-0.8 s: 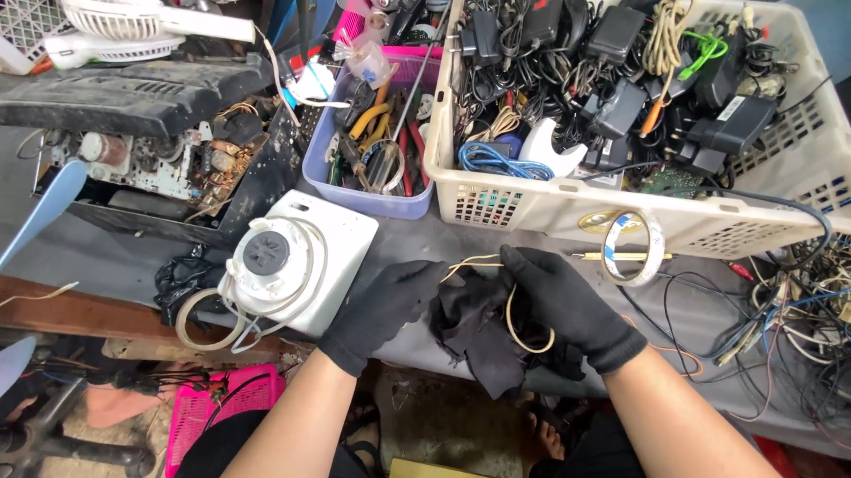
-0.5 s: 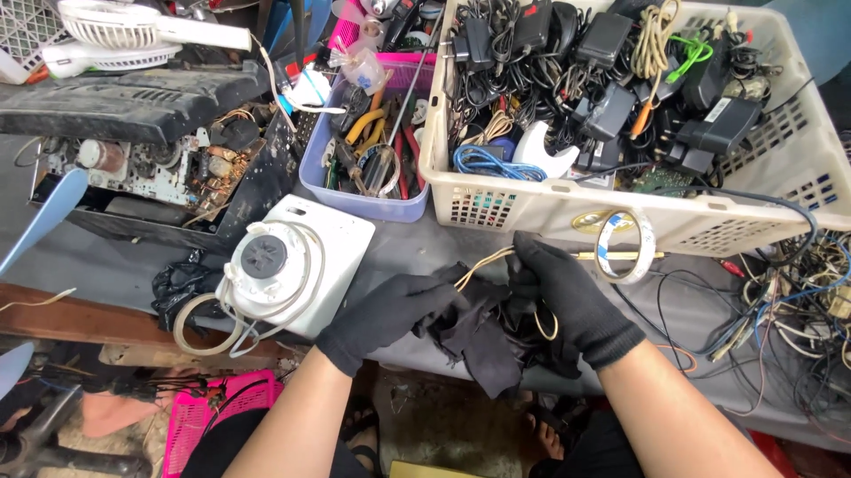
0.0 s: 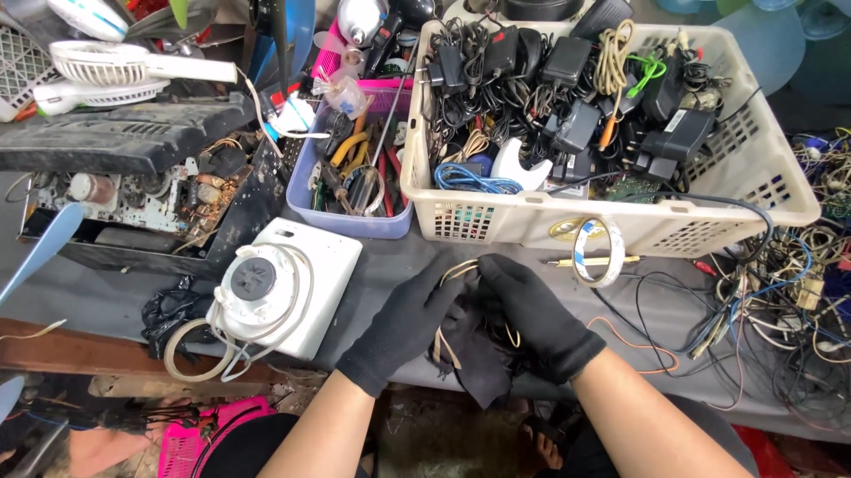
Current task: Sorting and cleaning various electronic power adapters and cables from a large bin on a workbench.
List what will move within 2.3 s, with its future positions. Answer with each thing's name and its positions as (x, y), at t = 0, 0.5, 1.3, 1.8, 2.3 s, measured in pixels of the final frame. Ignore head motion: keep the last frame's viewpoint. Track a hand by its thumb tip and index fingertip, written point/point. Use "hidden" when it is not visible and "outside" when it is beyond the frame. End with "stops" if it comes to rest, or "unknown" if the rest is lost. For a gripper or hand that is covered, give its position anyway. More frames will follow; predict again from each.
short cream wire: (461, 268) (455, 258) (406, 267) stops
black cleaning cloth: (479, 348) (479, 348) (461, 341) (458, 344) (467, 335)
left hand: (464, 280)/(459, 251) (440, 259)/(443, 261) (382, 252)/(393, 236) (409, 283)/(420, 269) (443, 292)/(439, 287)
right hand: (470, 255)/(460, 266) (457, 286)/(458, 277) (458, 285)/(469, 262) (459, 304)/(456, 296) (471, 264)/(473, 241)

